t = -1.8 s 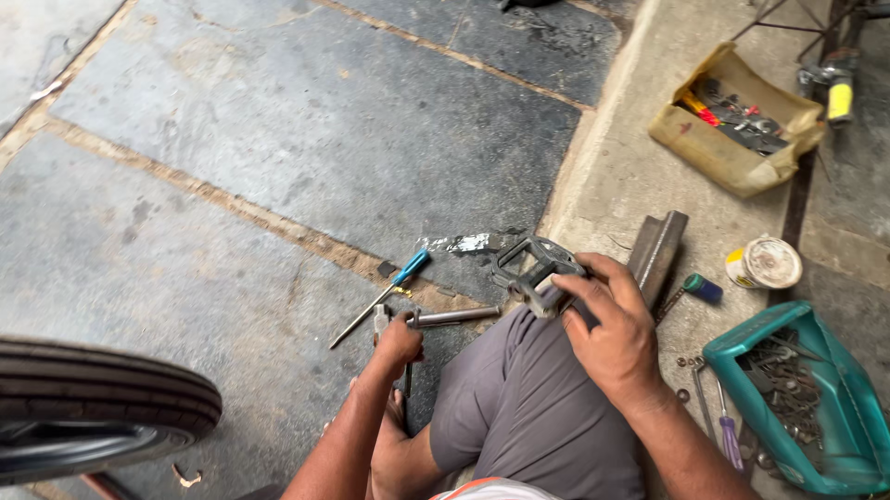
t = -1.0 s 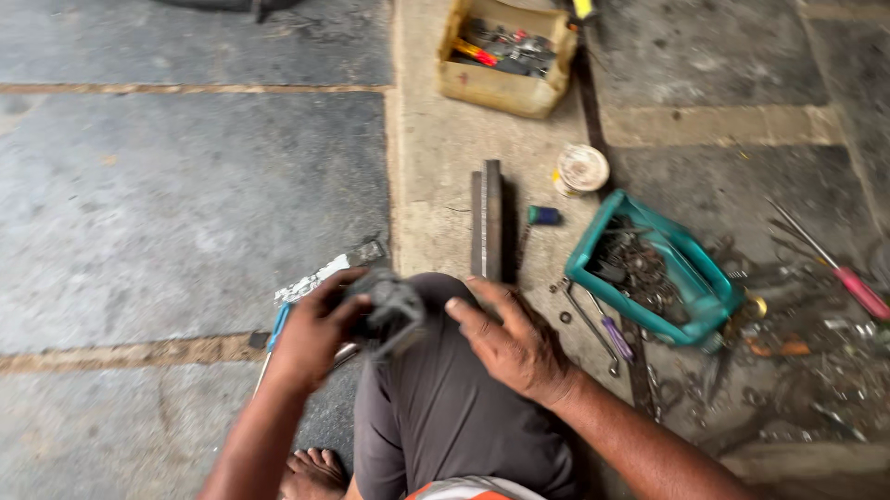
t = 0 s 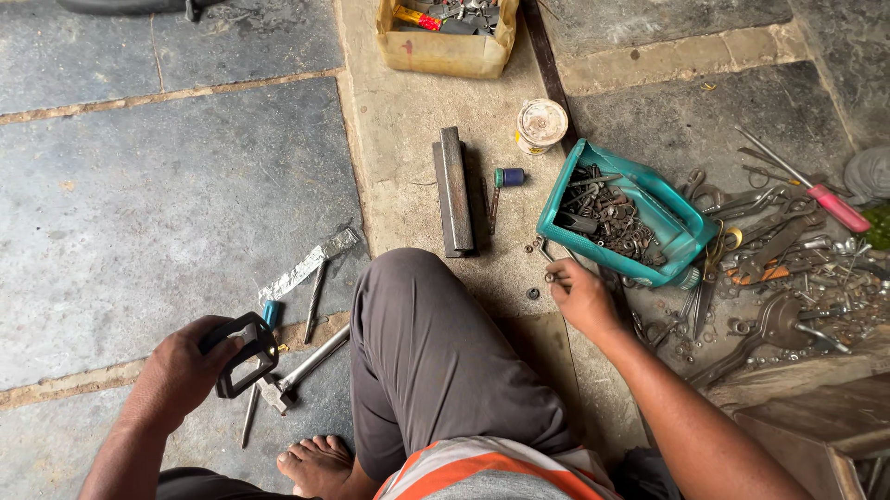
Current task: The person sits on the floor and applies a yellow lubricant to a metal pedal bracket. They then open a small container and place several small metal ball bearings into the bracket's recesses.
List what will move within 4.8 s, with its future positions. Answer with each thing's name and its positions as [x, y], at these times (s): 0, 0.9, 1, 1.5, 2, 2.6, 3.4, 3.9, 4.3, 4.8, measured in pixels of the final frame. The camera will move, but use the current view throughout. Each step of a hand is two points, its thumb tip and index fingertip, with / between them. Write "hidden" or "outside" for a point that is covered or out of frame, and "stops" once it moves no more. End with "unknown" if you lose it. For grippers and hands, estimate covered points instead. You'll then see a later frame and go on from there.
dark grey bicycle pedal: [242, 354] [240, 372] [238, 370] [237, 362] [267, 348] [252, 372] [404, 242] [436, 247] [441, 248] [396, 251]
small yellow and white grease tub: [540, 128] [540, 128] [540, 128] [540, 128] [540, 128] [528, 136] [454, 294] [477, 307] [482, 304] [516, 272]
round dirty white lid: [542, 121] [542, 121] [542, 121] [542, 121] [542, 121] [529, 127] [472, 296] [503, 310] [512, 304] [526, 272]
teal cut-open plastic can of hardware: [623, 215] [623, 215] [623, 215] [628, 213] [653, 192] [641, 188] stops
left hand: [241, 339]/[230, 326] [235, 356]/[228, 345] [233, 358]/[225, 345] [241, 355]/[226, 339] [238, 327]/[248, 311] [271, 377]/[278, 357] [446, 324]/[440, 250] [471, 348]/[465, 269] [484, 347]/[472, 261] [457, 305]/[426, 249]
right hand: [552, 285]/[550, 268] [647, 241]/[653, 212] [619, 266]/[621, 251] [591, 268]/[610, 243] [627, 223]/[639, 215] [519, 160]/[534, 104] [444, 334]/[462, 247] [477, 346]/[495, 266] [479, 338]/[517, 259] [507, 296]/[526, 237]

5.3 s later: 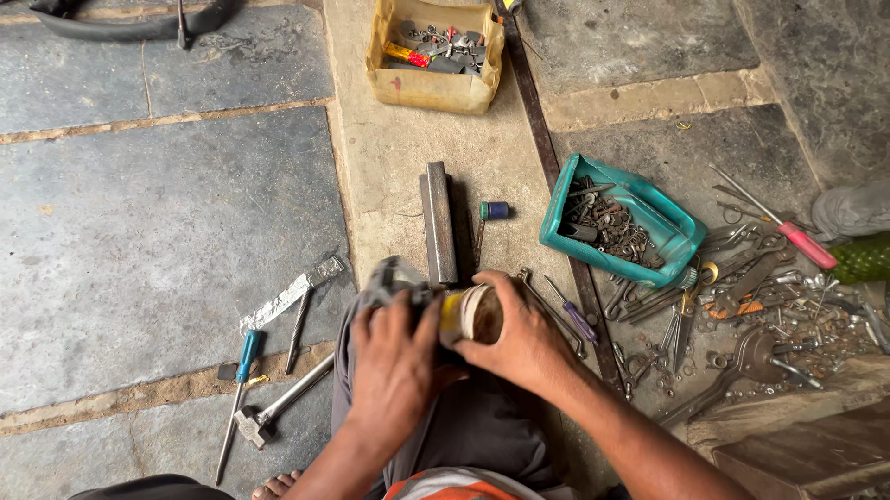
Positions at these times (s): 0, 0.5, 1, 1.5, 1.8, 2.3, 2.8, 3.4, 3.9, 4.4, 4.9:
dark grey bicycle pedal: [395, 285] [426, 283] [332, 321] [349, 333] [364, 342] [370, 339] [378, 339] [380, 343] [387, 367] [386, 380] [394, 388]
small yellow and white grease tub: [463, 317] [481, 326] [486, 304] [475, 308] stops
round dirty white lid: [484, 315] [504, 328] [508, 298] [596, 300] stops
left hand: [455, 368]/[433, 294] [472, 366]/[458, 291] [394, 348]/[363, 297] [332, 336]/[328, 290] [352, 341]/[339, 302] [409, 381]/[358, 309] [414, 404]/[381, 294] [412, 410]/[386, 296] [431, 445]/[388, 303] [435, 460]/[379, 305] [437, 462]/[393, 315]
right hand: [464, 349]/[485, 275] [472, 354]/[499, 279] [483, 322]/[514, 271] [530, 333]/[528, 283] [518, 340]/[503, 296] [521, 328]/[505, 305] [517, 328]/[516, 305] [518, 328]/[518, 304] [462, 367]/[433, 353] [453, 392]/[419, 367] [456, 394]/[413, 375]

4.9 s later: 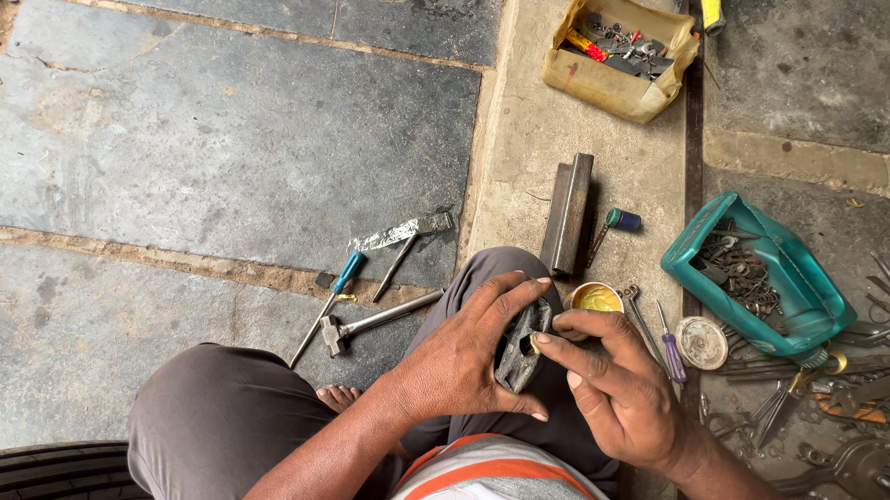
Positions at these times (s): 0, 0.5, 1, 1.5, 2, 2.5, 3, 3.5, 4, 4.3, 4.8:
dark grey bicycle pedal: [521, 346] [523, 351] [512, 333] [496, 308] [536, 336] [528, 347] [531, 324] [532, 323] [528, 320] [525, 311] [540, 310]
left hand: [544, 428]/[542, 279] [529, 423]/[545, 291] [498, 364]/[545, 292] [511, 343]/[499, 265] [532, 383]/[512, 270] [513, 363]/[543, 318] [513, 353]/[534, 310] [511, 350]/[534, 309] [509, 350]/[530, 304] [507, 349]/[522, 297] [545, 374]/[531, 293]
right hand: [574, 374]/[543, 340] [575, 382]/[538, 352] [565, 384]/[535, 343] [568, 358]/[543, 324] [541, 360]/[567, 277] [548, 384]/[565, 334] [562, 370]/[533, 340] [566, 369]/[540, 336] [570, 377]/[534, 336] [569, 373]/[541, 341] [531, 369]/[580, 288]

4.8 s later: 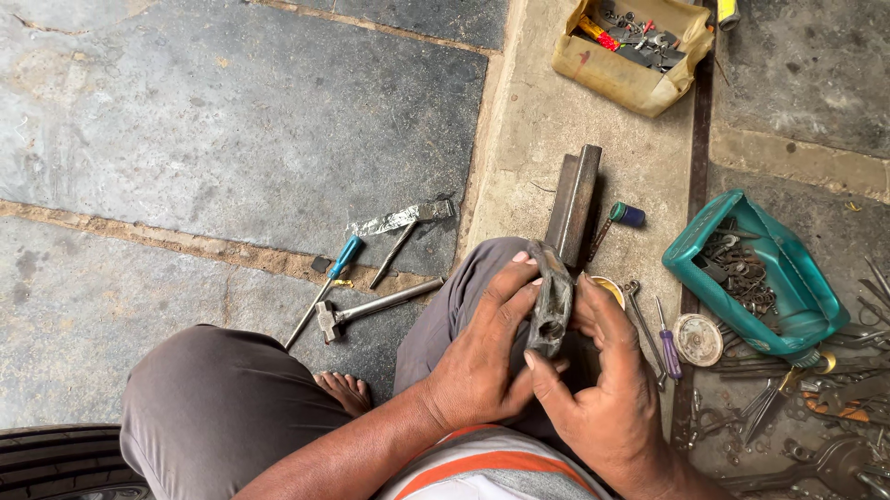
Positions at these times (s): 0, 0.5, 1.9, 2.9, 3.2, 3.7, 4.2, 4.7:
dark grey bicycle pedal: [548, 301] [541, 310] [505, 289] [543, 307] [550, 324] [549, 334] [538, 323] [541, 331]
left hand: [548, 366]/[541, 284] [553, 369]/[516, 284] [538, 326]/[495, 238] [551, 347]/[540, 245] [551, 373]/[552, 263] [534, 371]/[566, 281] [541, 368]/[546, 267] [550, 374]/[549, 275]
right hand: [535, 360]/[591, 281] [541, 359]/[588, 272] [635, 328]/[611, 316] [615, 344]/[593, 302] [595, 360]/[562, 332] [593, 371]/[563, 339] [618, 360]/[600, 338] [609, 371]/[585, 344]

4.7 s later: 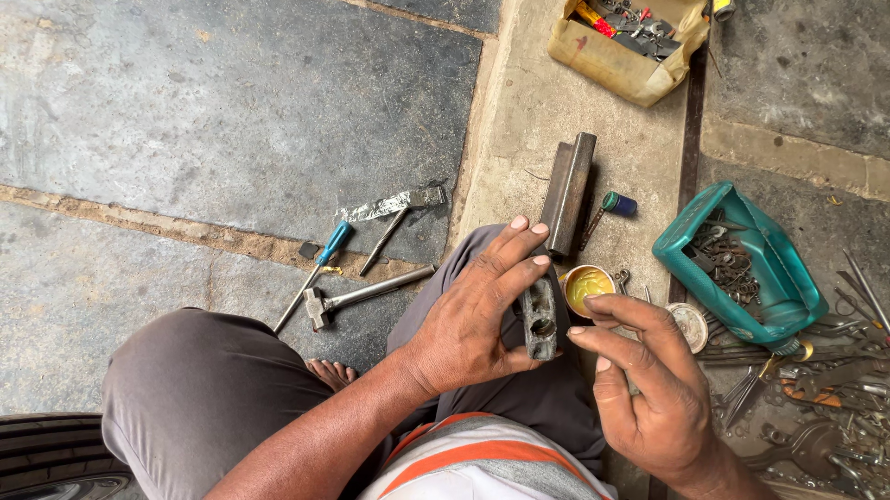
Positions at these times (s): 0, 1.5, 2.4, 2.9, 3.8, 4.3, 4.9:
dark grey bicycle pedal: [537, 317] [536, 304] [533, 317] [504, 283] [508, 283] [531, 306] [538, 314]
left hand: [543, 360]/[547, 259] [565, 376]/[514, 236] [536, 345]/[543, 307] [487, 310]/[504, 265] [509, 323]/[500, 263] [521, 349]/[530, 289] [516, 362]/[534, 298]
right hand: [603, 356]/[580, 330] [590, 317]/[589, 271] [566, 347]/[551, 309] [633, 311]/[619, 284] [639, 304]/[614, 294] [584, 339]/[558, 305] [605, 336]/[566, 327]

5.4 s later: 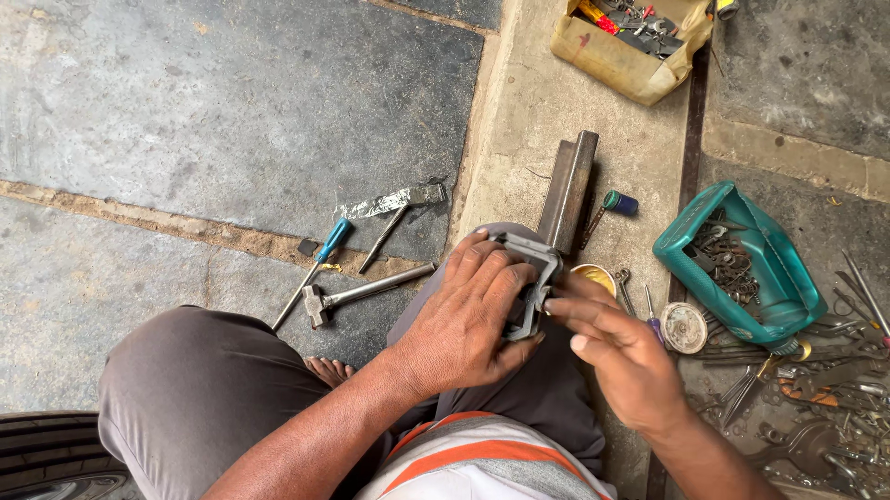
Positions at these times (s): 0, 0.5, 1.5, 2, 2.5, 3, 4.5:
dark grey bicycle pedal: [526, 286] [519, 288] [521, 288] [520, 329] [475, 289] [481, 289] [517, 321]
left hand: [533, 347]/[533, 270] [548, 349]/[521, 273] [554, 367]/[532, 299] [542, 397]/[533, 273] [510, 341]/[470, 234] [515, 351]/[480, 232] [530, 385]/[540, 258]
right hand: [577, 341]/[552, 307] [548, 348]/[541, 296] [546, 322]/[584, 251] [575, 339]/[590, 277] [637, 311]/[601, 282] [631, 302]/[613, 294] [567, 348]/[537, 328]

